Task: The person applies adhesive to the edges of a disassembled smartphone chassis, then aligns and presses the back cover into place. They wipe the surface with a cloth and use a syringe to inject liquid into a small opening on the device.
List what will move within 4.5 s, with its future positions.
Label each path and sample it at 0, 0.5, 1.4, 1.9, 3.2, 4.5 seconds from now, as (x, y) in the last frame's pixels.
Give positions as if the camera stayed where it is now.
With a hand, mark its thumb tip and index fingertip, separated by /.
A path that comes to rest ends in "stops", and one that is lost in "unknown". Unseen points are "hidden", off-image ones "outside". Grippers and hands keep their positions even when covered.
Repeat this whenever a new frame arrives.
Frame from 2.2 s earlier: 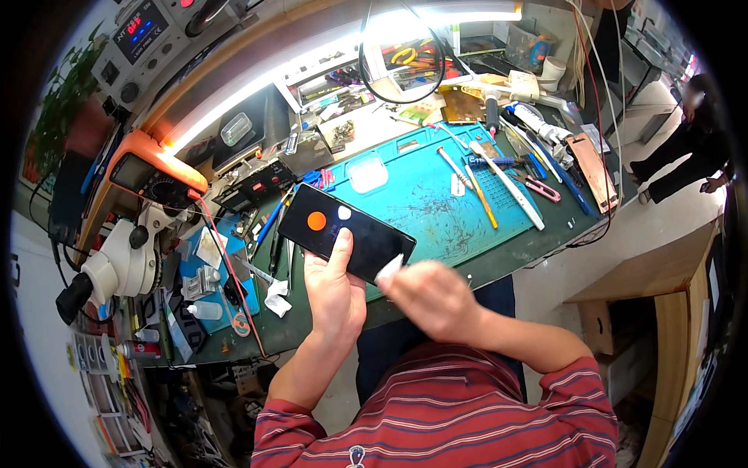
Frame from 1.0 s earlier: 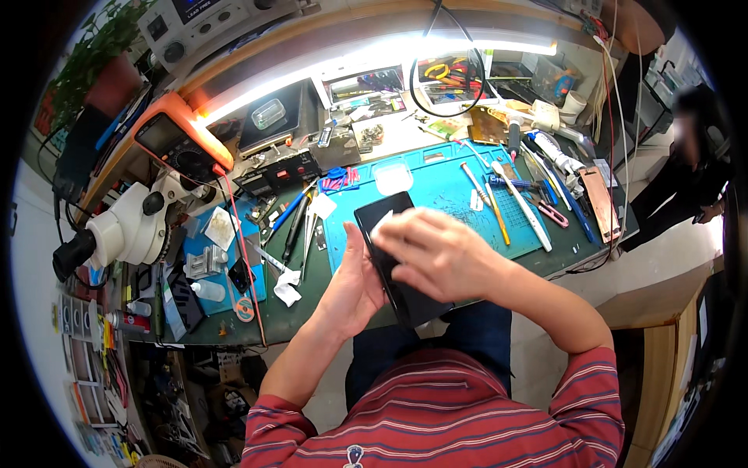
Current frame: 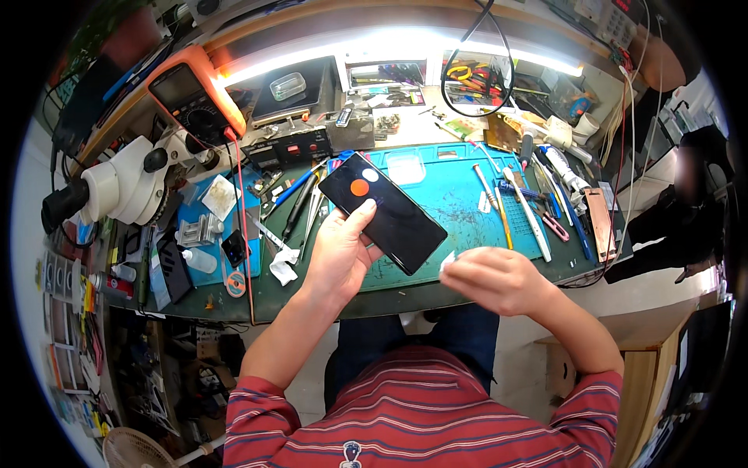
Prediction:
black smartphone: (383, 214) (392, 222) (410, 291) (376, 265) (390, 255) (417, 278)
small white wiping cloth: (448, 264) (415, 278) (425, 226) (515, 198) stops
cream glue dispenser gun with syringe: (557, 131) (557, 131) (557, 131) (557, 131) (626, 200) (542, 191)
left hand: (371, 202)/(375, 194) (385, 212)/(390, 203) (408, 291)/(411, 269) (379, 251)/(382, 231) (404, 251)/(403, 222) (424, 270)/(427, 261)
right hand: (459, 287)/(446, 276) (437, 297)/(421, 288) (450, 259)/(432, 234) (592, 181)/(592, 165) (588, 190)/(598, 160) (497, 200)/(493, 157)

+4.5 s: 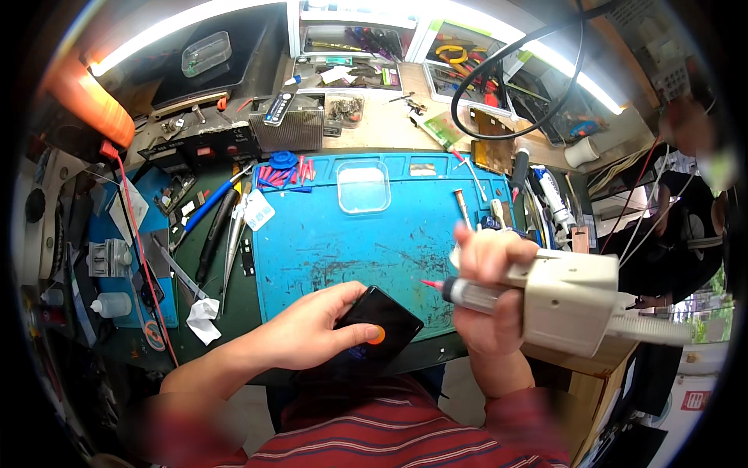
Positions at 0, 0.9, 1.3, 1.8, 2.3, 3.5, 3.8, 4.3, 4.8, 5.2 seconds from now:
cream glue dispenser gun with syringe: (563, 303) (556, 316) (559, 315) (547, 343) (538, 332) (533, 332) (530, 333) (526, 342) stops
right hand: (506, 314)/(511, 234) (487, 342)/(498, 252) (495, 337)/(495, 246) (480, 348)/(478, 323) (473, 348)/(468, 320) (475, 356)/(463, 325) (470, 358)/(459, 328) (443, 355)/(448, 333) (454, 359)/(451, 338) (455, 357)/(451, 339)

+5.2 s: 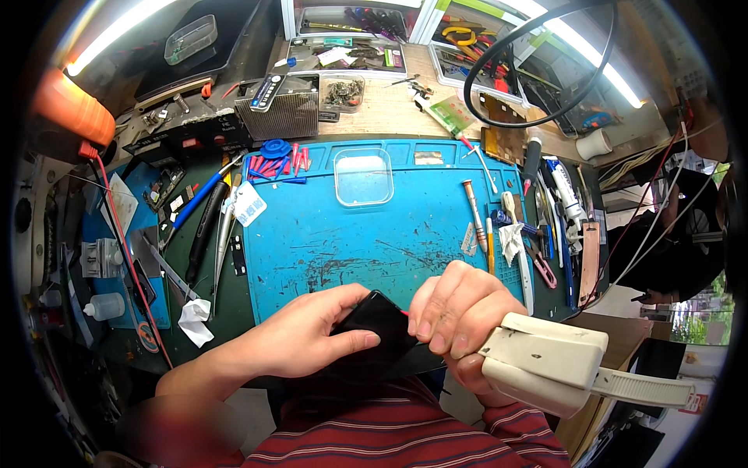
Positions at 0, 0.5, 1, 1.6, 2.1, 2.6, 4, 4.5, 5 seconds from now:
black smartphone: (361, 342) (360, 340) (359, 339) (358, 339) (356, 340) (352, 342) (350, 352) stops
small white wiping cloth: (511, 239) (511, 239) (511, 239) (511, 239) (511, 239) (511, 239) (434, 297) (389, 306) (408, 327)
cream glue dispenser gun with syringe: (541, 363) (543, 361) (545, 356) (547, 349) (546, 344) (622, 292) (554, 197) stops
left hand: (376, 340)/(377, 319) (377, 340)/(379, 318) (377, 337)/(379, 316) (377, 337)/(379, 316) (376, 337)/(377, 316) (372, 330)/(378, 304) (377, 345)/(393, 310) (377, 345)/(391, 317) (375, 341)/(386, 316)
right hand: (464, 379)/(459, 354) (465, 379)/(462, 353) (466, 376)/(461, 349) (446, 365)/(456, 338) (437, 358)/(455, 333) (579, 284)/(598, 253) (447, 295)/(430, 287) (422, 303)/(392, 305) (437, 320)/(413, 327)

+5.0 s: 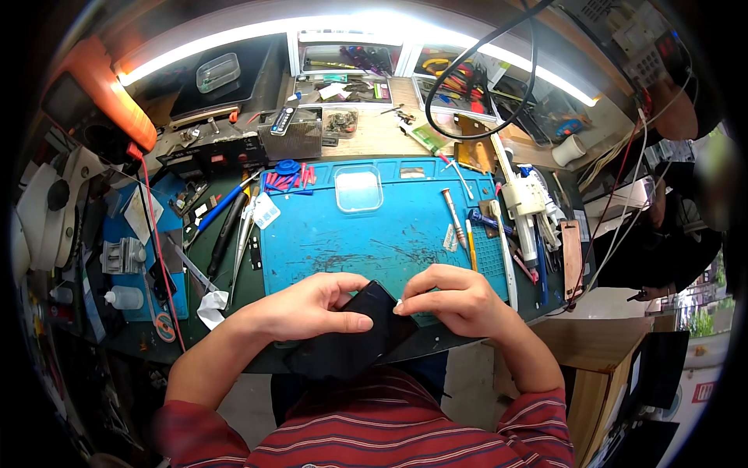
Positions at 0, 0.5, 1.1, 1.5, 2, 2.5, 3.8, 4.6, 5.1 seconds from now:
black smartphone: (353, 333) (352, 330) (356, 318) (355, 316) (349, 324) (349, 335) stops
small white wiping cloth: (400, 308) (502, 269) (505, 263) (507, 260) (507, 260) (495, 273) (426, 335) (430, 337) (456, 310)
silver razor blade: (450, 238) (450, 238) (463, 229) (424, 245) (417, 267) stops
left hand: (372, 323)/(382, 306) (367, 309)/(375, 284) (364, 305)/(370, 280) (361, 302)/(363, 275) (361, 307)/(364, 280) (368, 322)/(375, 295) (378, 336)/(387, 309) (377, 331)/(383, 304) (375, 330)/(381, 305)
right hand: (426, 307)/(404, 308) (508, 279)/(509, 269) (455, 241)/(463, 223) (434, 252)/(431, 243) (525, 251)/(531, 246) (496, 270)/(489, 264) (425, 339)/(435, 333) (427, 333)/(436, 329) (460, 310)/(465, 305)

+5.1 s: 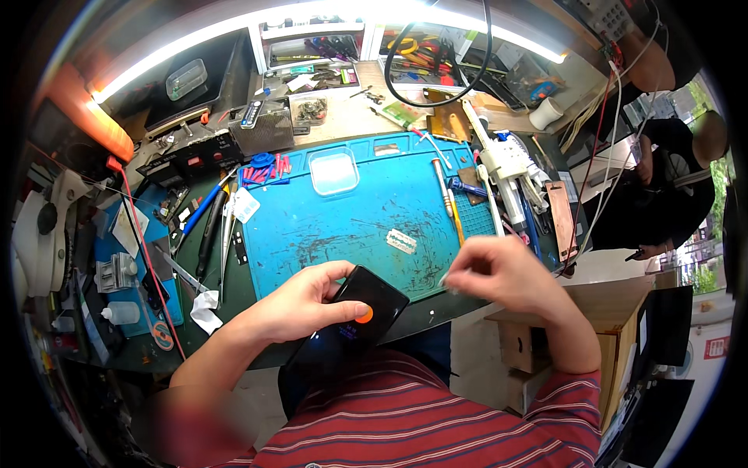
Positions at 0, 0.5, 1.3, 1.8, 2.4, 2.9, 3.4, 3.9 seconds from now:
black smartphone: (348, 322) (350, 325) (338, 294) stops
small white wiping cloth: (449, 282) (492, 204) stops
silver razor blade: (401, 241) (402, 239) (356, 229) stops
left hand: (368, 310)/(372, 285) (367, 315)/(376, 285) (342, 284)/(342, 249) stops
right hand: (453, 282)/(457, 276) (411, 252)/(423, 237) (365, 241)/(372, 225) (358, 250)/(365, 231) (356, 251)/(363, 232) unknown

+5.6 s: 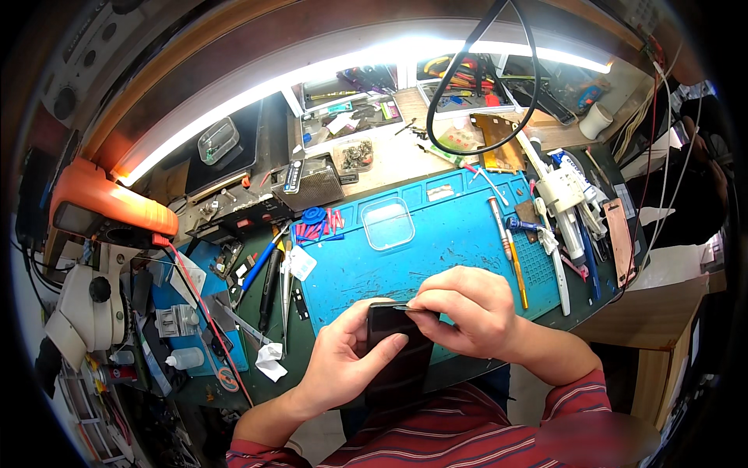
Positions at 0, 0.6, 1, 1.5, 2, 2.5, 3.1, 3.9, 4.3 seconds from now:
silver razor blade: (406, 308) (404, 307) (403, 307) (403, 307) (404, 307) (403, 307) (407, 308) (409, 305) (432, 291)

